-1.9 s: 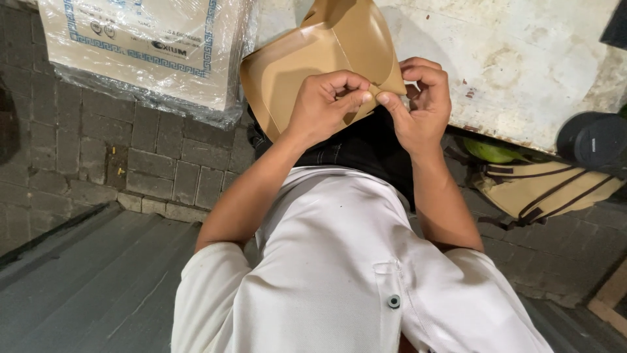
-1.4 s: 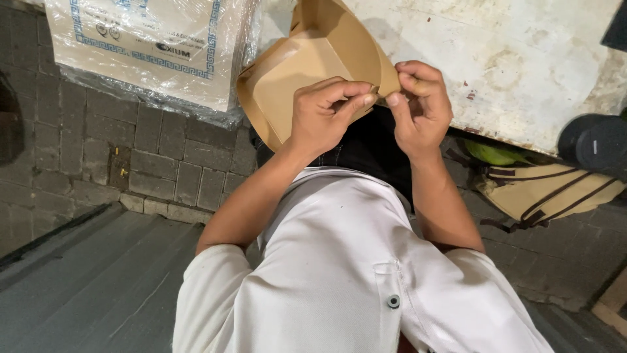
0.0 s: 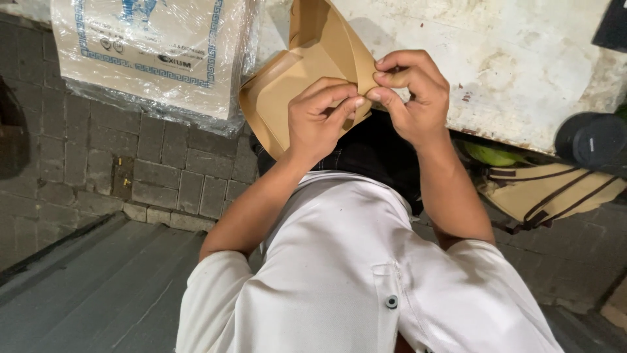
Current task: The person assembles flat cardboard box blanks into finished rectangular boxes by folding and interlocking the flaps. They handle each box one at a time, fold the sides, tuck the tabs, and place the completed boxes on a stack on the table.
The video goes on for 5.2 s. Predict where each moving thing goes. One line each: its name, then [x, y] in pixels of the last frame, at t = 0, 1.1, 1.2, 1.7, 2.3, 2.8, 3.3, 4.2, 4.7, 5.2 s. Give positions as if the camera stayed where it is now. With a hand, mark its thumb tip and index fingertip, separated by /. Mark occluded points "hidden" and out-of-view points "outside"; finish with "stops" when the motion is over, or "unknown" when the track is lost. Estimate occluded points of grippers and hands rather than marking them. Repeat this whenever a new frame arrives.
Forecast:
brown cardboard food box: [309, 76] [358, 134] [367, 144] [374, 156] [371, 157] [373, 156] [418, 64] [382, 105] [358, 101] [393, 74]
left hand: [361, 98]/[359, 95] [329, 104]/[333, 52] [341, 107]/[348, 53] [357, 106]/[355, 78] [362, 100]/[359, 85] [363, 96]/[361, 83] [357, 79]/[346, 49] [338, 107]/[367, 82] [332, 136]/[348, 89] [364, 119]/[328, 18]
right hand: [370, 88]/[379, 82] [406, 93]/[415, 53] [413, 97]/[415, 59] [465, 89]/[432, 107] [451, 90]/[405, 99] [450, 71]/[408, 92] [480, 89]/[455, 64] [450, 99]/[431, 74] [409, 86]/[409, 92] [456, 92]/[451, 78]

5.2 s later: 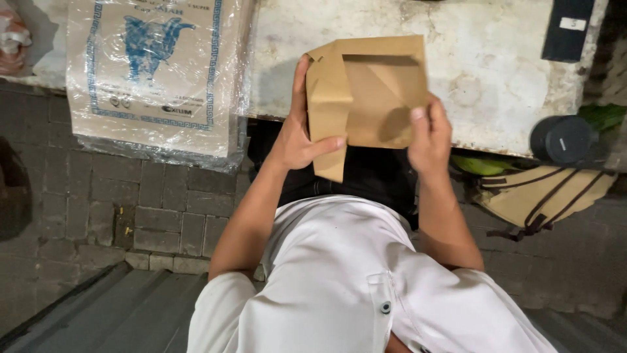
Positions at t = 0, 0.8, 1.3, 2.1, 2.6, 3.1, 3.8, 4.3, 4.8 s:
brown cardboard food box: [362, 98] [329, 83] [338, 85] [316, 91] [323, 90] [323, 91] [326, 87] [318, 89] [319, 104]
left hand: [342, 139]/[300, 59] [297, 106]/[290, 78] [318, 127]/[265, 78] [313, 103]/[262, 71] [312, 97]/[266, 70] [337, 106]/[278, 69] [342, 110]/[310, 92] [339, 121]/[292, 85] [317, 99]/[295, 58]
right hand: [421, 107]/[415, 97] [382, 112]/[412, 70] [384, 112]/[417, 72] [373, 135]/[384, 106] [370, 133]/[384, 103] [360, 144]/[372, 112] [365, 135]/[376, 101] [357, 139]/[367, 107] [342, 150]/[357, 103]

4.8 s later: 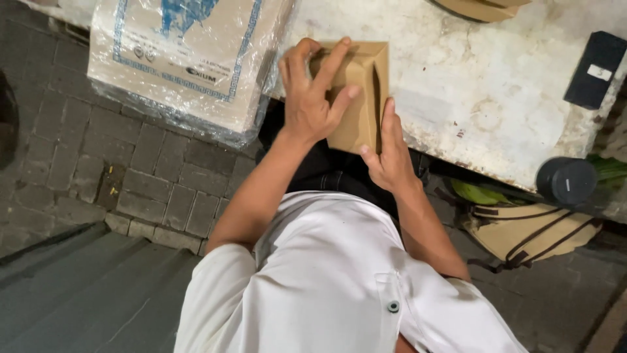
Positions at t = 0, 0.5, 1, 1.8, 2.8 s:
brown cardboard food box: [355, 95] [363, 118] [399, 101] [391, 76] [595, 42]
left hand: [357, 88]/[345, 43] [366, 124]/[360, 89] [365, 113]/[370, 93] [366, 94]/[357, 52] [346, 156]/[349, 149]
right hand: [365, 145]/[390, 103] [391, 144]/[387, 112] [426, 121]/[427, 113] [423, 103]/[435, 79] [594, 77]/outside

